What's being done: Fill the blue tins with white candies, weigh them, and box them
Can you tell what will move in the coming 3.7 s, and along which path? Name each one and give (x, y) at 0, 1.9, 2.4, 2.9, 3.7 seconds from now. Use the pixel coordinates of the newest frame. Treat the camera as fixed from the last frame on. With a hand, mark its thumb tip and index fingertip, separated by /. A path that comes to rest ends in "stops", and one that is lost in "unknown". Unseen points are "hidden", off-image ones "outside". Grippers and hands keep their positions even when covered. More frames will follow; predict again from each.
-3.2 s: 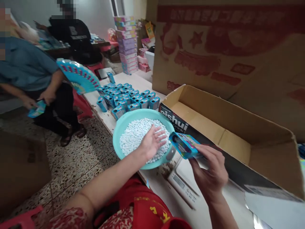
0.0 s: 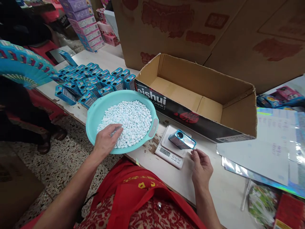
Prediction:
blue candy tin: (182, 140) (182, 140) (182, 140) (163, 86) (194, 105)
right hand: (195, 151)/(196, 150) (173, 92)/(170, 87) (153, 94)/(151, 87) (166, 81)/(163, 74) (187, 114)/(193, 105)

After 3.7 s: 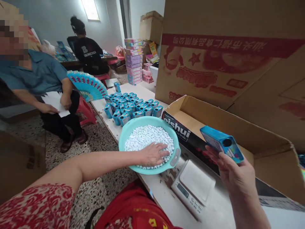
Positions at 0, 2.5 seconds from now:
blue candy tin: (222, 144) (158, 150)
left hand: (164, 161)/(169, 153) (152, 119)/(152, 126)
right hand: (217, 151)/(222, 145) (154, 149)/(160, 144)

